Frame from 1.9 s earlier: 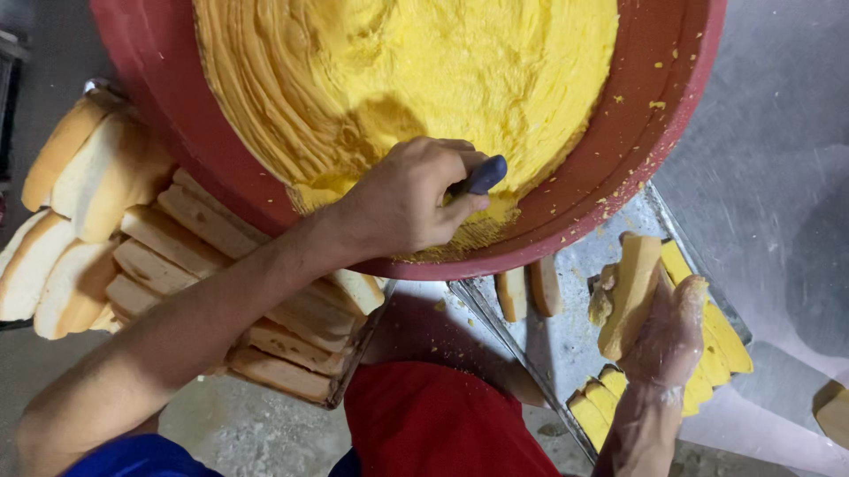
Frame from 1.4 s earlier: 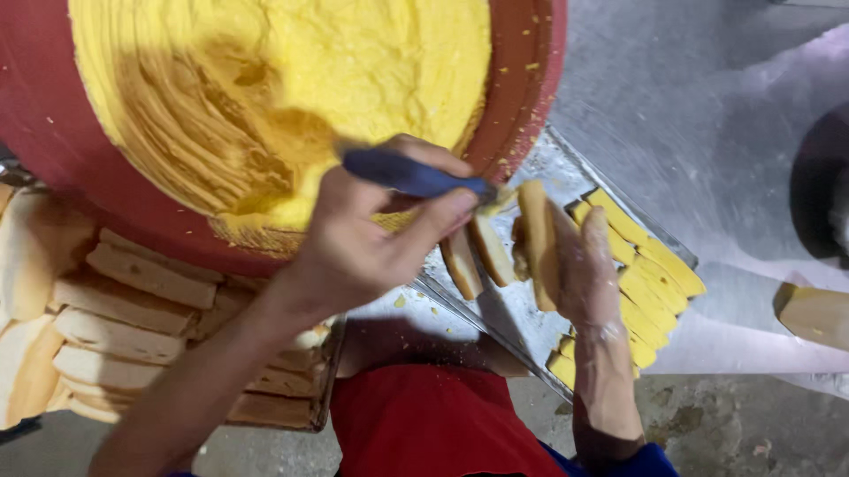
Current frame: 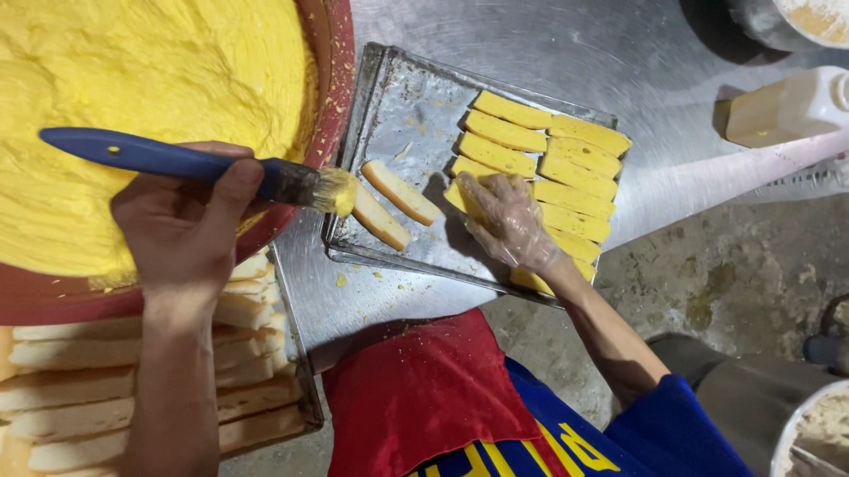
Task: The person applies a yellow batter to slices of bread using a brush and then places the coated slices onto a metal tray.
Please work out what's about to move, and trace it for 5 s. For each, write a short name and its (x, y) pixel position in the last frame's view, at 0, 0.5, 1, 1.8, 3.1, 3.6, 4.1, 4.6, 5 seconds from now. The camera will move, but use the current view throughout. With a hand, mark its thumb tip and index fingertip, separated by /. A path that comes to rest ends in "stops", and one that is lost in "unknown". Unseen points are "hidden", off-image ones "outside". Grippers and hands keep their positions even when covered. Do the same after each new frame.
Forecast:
blue-handled brush: (206, 166) (213, 203) (95, 295) (197, 170) (359, 290) (301, 160) (365, 337) (95, 131) (204, 166)
bread slice: (401, 192) (401, 192) (392, 174) (462, 167) (396, 160) (384, 176) (395, 169) (414, 192) (469, 171)
left hand: (245, 163)/(241, 157) (256, 203)/(245, 194) (71, 312)/(67, 300) (225, 182)/(224, 177) (367, 274)/(367, 254) (333, 194)/(341, 188) (368, 315)/(378, 288) (154, 137)/(149, 121) (231, 187)/(226, 196)
right hand: (471, 224)/(465, 175) (477, 231)/(514, 148) (355, 186)/(362, 161) (483, 125)/(438, 124) (421, 126)/(382, 127) (405, 122)/(358, 126) (424, 112)/(378, 102) (448, 132)/(378, 142) (470, 147)/(450, 142)

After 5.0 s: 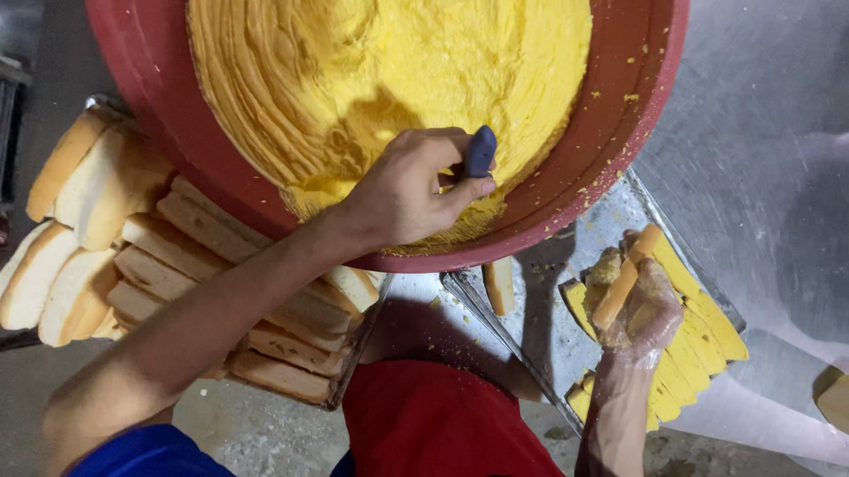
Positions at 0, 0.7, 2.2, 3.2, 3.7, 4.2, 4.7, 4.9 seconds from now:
blue-handled brush: (478, 159) (577, 244) (590, 308) (598, 192) (495, 248) (498, 266) (480, 270) (469, 263)
bread slice: (626, 277) (584, 268) (580, 244) (595, 281) (625, 333) (589, 310) (583, 307) (576, 317)
left hand: (486, 189)/(471, 190) (605, 265)/(612, 246) (625, 290)/(622, 289) (619, 228)/(622, 217) (524, 270)/(532, 247) (519, 285)/(525, 268) (504, 280)/(505, 267) (493, 276)/(492, 257)
right hand: (647, 262)/(626, 243) (637, 253)/(602, 214) (650, 233)/(600, 194) (638, 265)/(611, 219) (685, 319)/(659, 280) (572, 323)/(657, 289) (584, 336)/(655, 305) (596, 319)/(651, 301)

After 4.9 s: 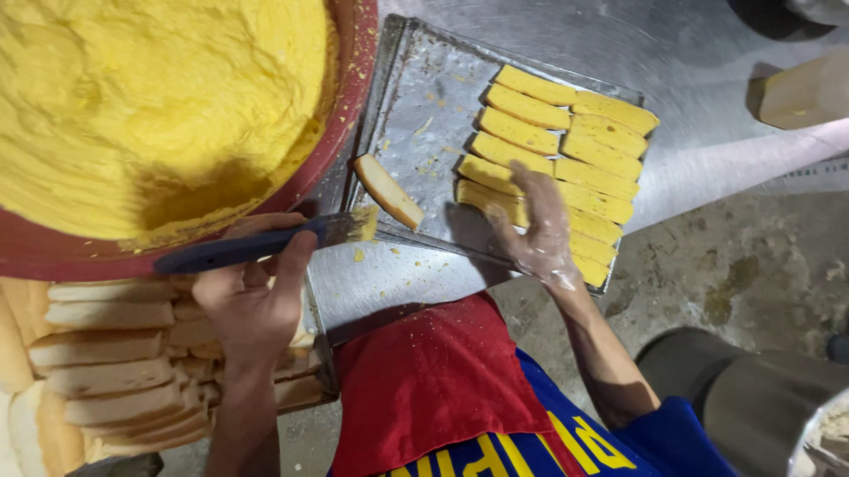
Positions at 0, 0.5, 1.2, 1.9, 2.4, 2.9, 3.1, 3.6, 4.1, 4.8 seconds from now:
blue-handled brush: (272, 242) (15, 290) (247, 132) (233, 126) (309, 236) (246, 159) (258, 156) (362, 273) (308, 289) (304, 296)
bread slice: (389, 192) (365, 175) (411, 157) (359, 171) (337, 141) (338, 159) (348, 160) (355, 139) (341, 141) (337, 157)
left hand: (308, 239)/(294, 224) (59, 261)/(38, 249) (265, 129)/(268, 118) (273, 145)/(255, 118) (309, 201)/(308, 182) (280, 156)/(251, 136) (302, 163)/(286, 137) (359, 250)/(372, 229) (332, 257)/(321, 243) (323, 282)/(316, 259)
right hand: (492, 208)/(520, 160) (384, 193)/(380, 151) (463, 130)/(433, 110) (412, 123)/(374, 114) (392, 119)/(361, 97) (389, 118)/(351, 104) (395, 111)/(358, 100) (400, 84)/(360, 77) (399, 78)/(343, 77) (391, 100)/(348, 102)

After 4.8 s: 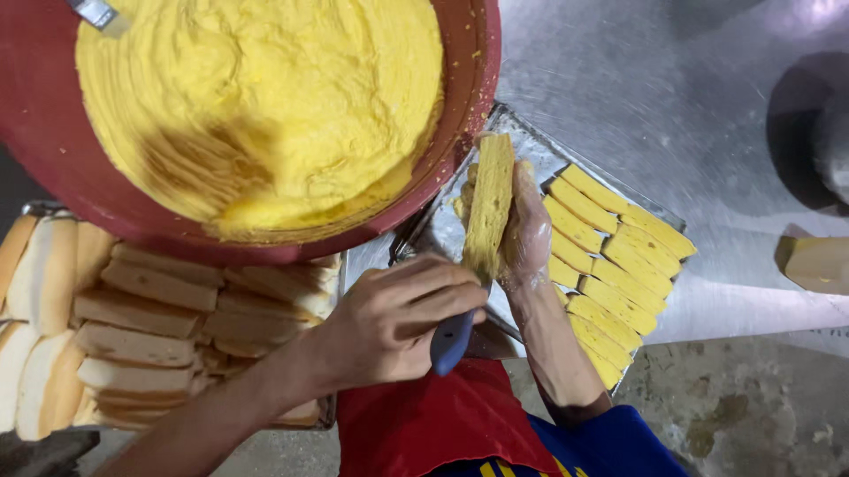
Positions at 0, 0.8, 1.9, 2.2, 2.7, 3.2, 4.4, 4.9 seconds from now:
blue-handled brush: (460, 315) (380, 122) (462, 100) (488, 207) (474, 208) (479, 242) (444, 228) (481, 184)
bread slice: (490, 203) (547, 227) (512, 206) (522, 193) (515, 207) (526, 192) (561, 196) (528, 192)
left hand: (477, 309)/(484, 289) (395, 141)/(395, 142) (491, 155)/(491, 158) (503, 234)/(503, 215) (495, 187)/(495, 165) (509, 266)/(513, 242) (474, 223)/(475, 205) (520, 197)/(518, 178)
right hand: (530, 167)/(488, 155) (580, 198)/(525, 185) (547, 175)/(506, 151) (564, 177)/(533, 178) (552, 174)/(513, 162) (562, 167)/(529, 140) (606, 167)/(570, 133) (580, 173)/(537, 144)

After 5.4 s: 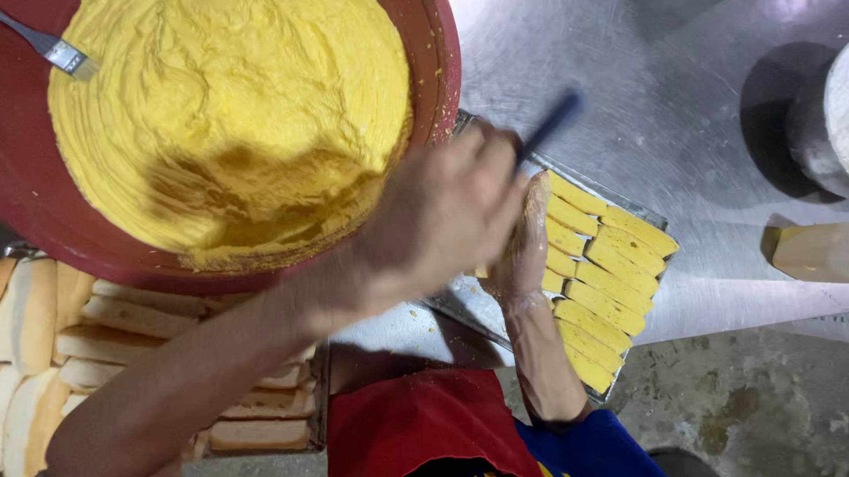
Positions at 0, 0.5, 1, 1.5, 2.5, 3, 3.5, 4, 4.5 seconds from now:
blue-handled brush: (531, 143) (384, 136) (395, 140) (468, 326) (420, 215) (412, 220) (461, 252) (484, 316) (387, 286)
bread slice: (479, 217) (478, 236) (474, 234) (509, 202) (505, 284) (512, 283) stops
left hand: (527, 157)/(512, 137) (414, 143)/(413, 138) (423, 141)/(422, 137) (497, 321)/(490, 300) (439, 224)/(437, 214) (433, 226)/(429, 216) (474, 257)/(469, 248) (472, 328)/(492, 309) (406, 288)/(398, 269)
right hand: (539, 186)/(492, 167) (492, 207)/(460, 163) (485, 212)/(456, 174) (527, 181)/(519, 160) (496, 300)/(498, 263) (503, 298)/(519, 267) (506, 301)/(522, 272) (503, 296)/(520, 269) (574, 295)/(580, 256)

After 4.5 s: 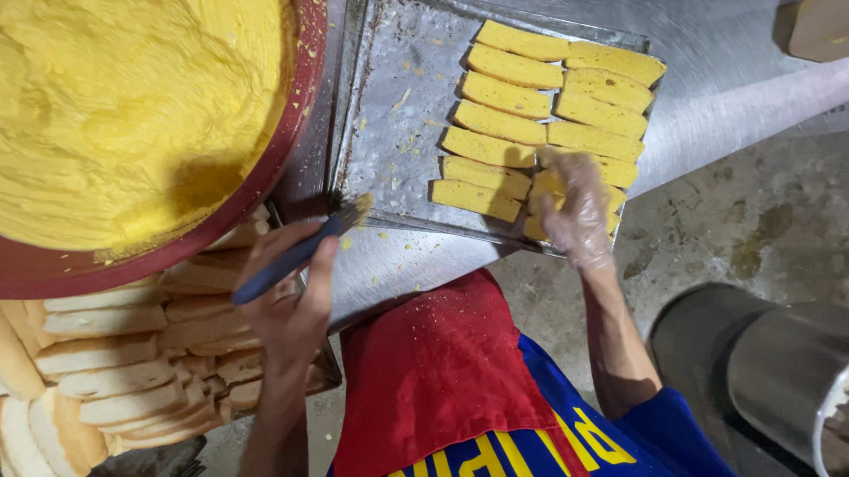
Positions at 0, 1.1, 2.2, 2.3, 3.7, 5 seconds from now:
blue-handled brush: (305, 248) (180, 331) outside outside outside outside
bread slice: hidden hidden hidden hidden (107, 250) (186, 238)
left hand: (329, 244)/(311, 226) (208, 311)/(182, 308) outside outside outside outside
right hand: (547, 198)/(545, 151) (424, 223)/(400, 198) (317, 229)/(299, 204) (269, 263)/(244, 243) (113, 250)/(71, 248) (207, 257)/(205, 245)

